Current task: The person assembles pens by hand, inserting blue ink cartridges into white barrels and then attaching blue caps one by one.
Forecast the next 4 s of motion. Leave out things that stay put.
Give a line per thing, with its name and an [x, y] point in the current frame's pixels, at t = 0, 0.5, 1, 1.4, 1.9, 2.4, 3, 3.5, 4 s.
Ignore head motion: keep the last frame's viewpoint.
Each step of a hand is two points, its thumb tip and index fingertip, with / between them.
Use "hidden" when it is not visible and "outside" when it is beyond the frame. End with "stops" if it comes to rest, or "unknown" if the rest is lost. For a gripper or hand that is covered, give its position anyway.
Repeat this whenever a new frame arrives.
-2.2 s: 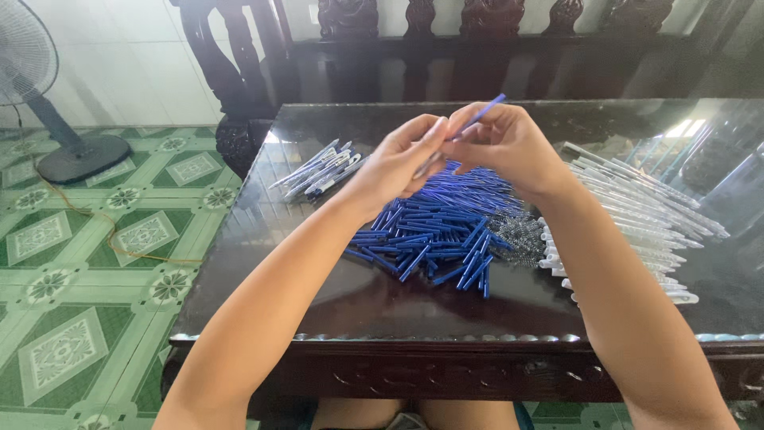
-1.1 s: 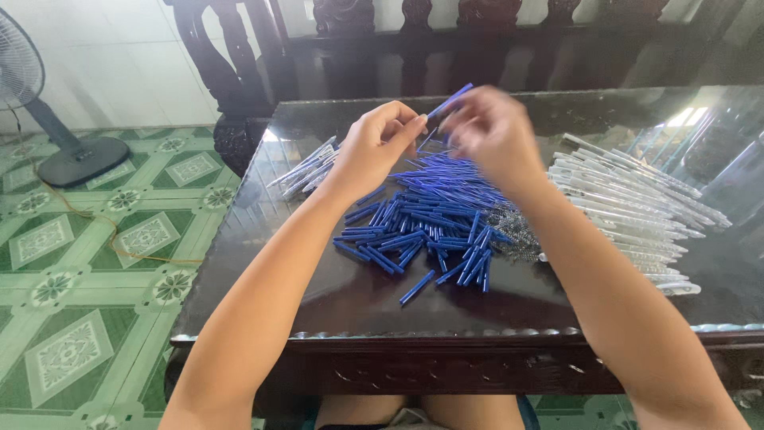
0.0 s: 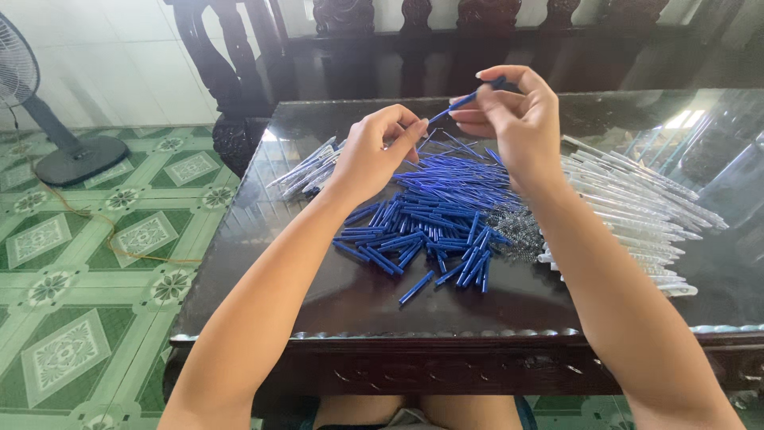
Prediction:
white pen barrel: [401, 139] [404, 137] [407, 157] [403, 162] [354, 151] [326, 144] hidden hidden hidden
blue pen cap: [477, 94] [443, 112] [424, 117] [410, 121] [394, 125] hidden hidden hidden hidden
left hand: [426, 124]/[424, 138] [417, 115]/[423, 129] [398, 121]/[419, 109] [393, 110]/[416, 99] [386, 139]/[391, 149] [327, 158]/[323, 133] [332, 149]/[321, 145] stops
right hand: [479, 89]/[478, 81] [467, 103]/[452, 93] [425, 148]/[428, 152] [421, 152]/[428, 181] [431, 142]/[441, 157] [450, 144]/[452, 145] [582, 162]/[582, 154] [660, 164]/[668, 162] [660, 184]/[695, 177]

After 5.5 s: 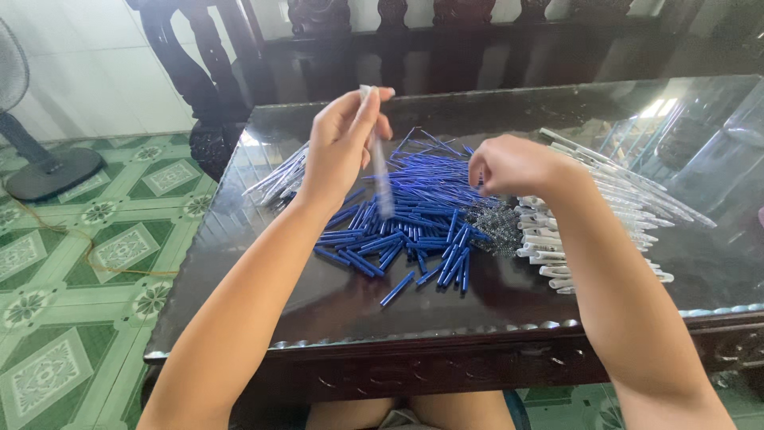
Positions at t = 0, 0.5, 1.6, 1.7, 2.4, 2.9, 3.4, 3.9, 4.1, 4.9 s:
white pen barrel: [377, 155] [388, 188] [391, 191] [392, 190] [389, 194] [386, 193] [393, 191] [397, 186] [397, 184] [403, 139]
blue ink cartridge: hidden hidden hidden hidden hidden [436, 151] [464, 85] [455, 97] [455, 95] [439, 113]
left hand: [375, 93]/[393, 94] [430, 164]/[437, 157] [424, 171]/[429, 154] [425, 169]/[432, 153] [424, 168]/[429, 157] [422, 170]/[425, 160] [431, 167]/[433, 159] [437, 162]/[444, 147] [435, 159]/[445, 145] [419, 125]/[418, 158]
right hand: [483, 196]/[474, 188] [480, 210]/[473, 201] [444, 150]/[449, 142] [443, 151]/[449, 144] [447, 188]/[447, 182] [446, 168]/[453, 171] [443, 103]/[442, 109] [441, 101]/[434, 109] [447, 96]/[442, 110] [409, 151]/[409, 142]

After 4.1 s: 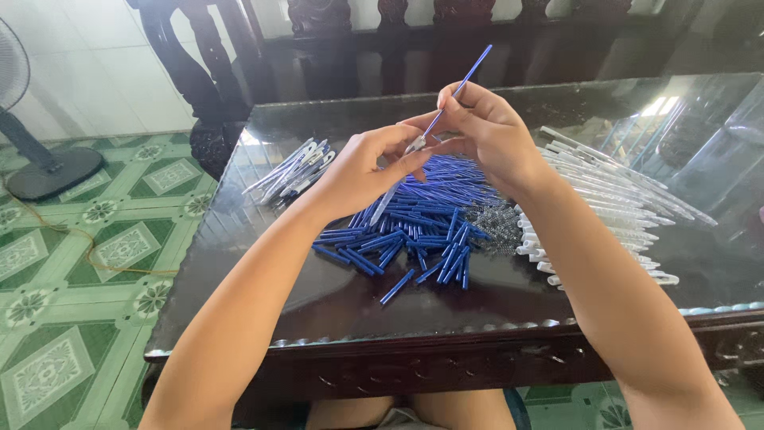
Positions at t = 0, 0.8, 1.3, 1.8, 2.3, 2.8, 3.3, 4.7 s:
white pen barrel: [396, 183] [403, 137] [390, 137] [379, 137] [377, 140] [376, 139] [376, 139] [391, 152]
blue ink cartridge: [455, 93] [438, 111] [379, 78] [418, 112] [432, 115] [429, 111] [427, 110] hidden
blue pen cap: [398, 285] [398, 285] [402, 286] [438, 187] [477, 80] [474, 77] [461, 86] hidden
left hand: [435, 158]/[445, 143] [419, 123]/[418, 157] [370, 91]/[386, 103] [403, 123]/[409, 132] [411, 129]/[419, 146] [409, 126]/[416, 143] [410, 126]/[419, 140] [366, 150]/[396, 69]
right hand: [447, 94]/[442, 108] [408, 149]/[408, 140] [408, 306]/[398, 286] [432, 133]/[422, 133] [485, 73]/[477, 73] [482, 70]/[476, 74] [463, 83]/[462, 81] [411, 140]/[426, 175]

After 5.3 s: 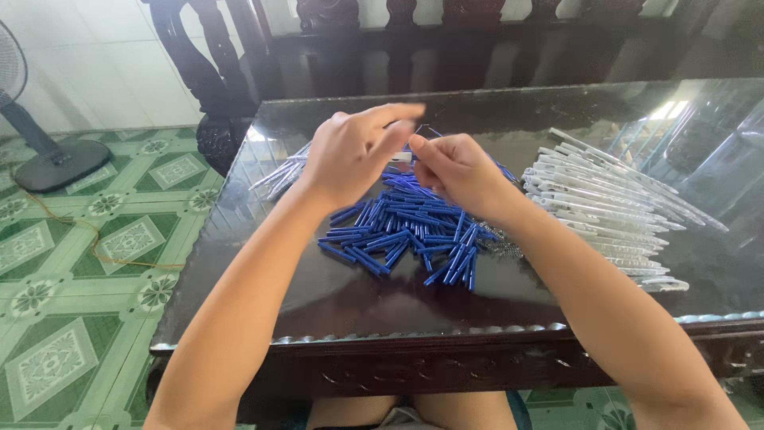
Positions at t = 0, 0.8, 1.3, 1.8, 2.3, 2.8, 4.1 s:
white pen barrel: [402, 156] [299, 155] hidden hidden hidden hidden hidden
white pen barrel: hidden hidden hidden [654, 186] [629, 79] [402, 149] [407, 201]
left hand: [407, 125]/[426, 106] [301, 156]/[298, 140] [296, 139]/[287, 149] [291, 127]/[268, 157] [347, 124]/[336, 125] [402, 109]/[417, 148] [444, 180]/[449, 173]
right hand: [411, 133]/[426, 186] [461, 118]/[468, 134] [644, 164]/[656, 153] [656, 181]/[661, 182] [669, 97]/[648, 103] [477, 204]/[469, 188] [455, 152]/[456, 136]

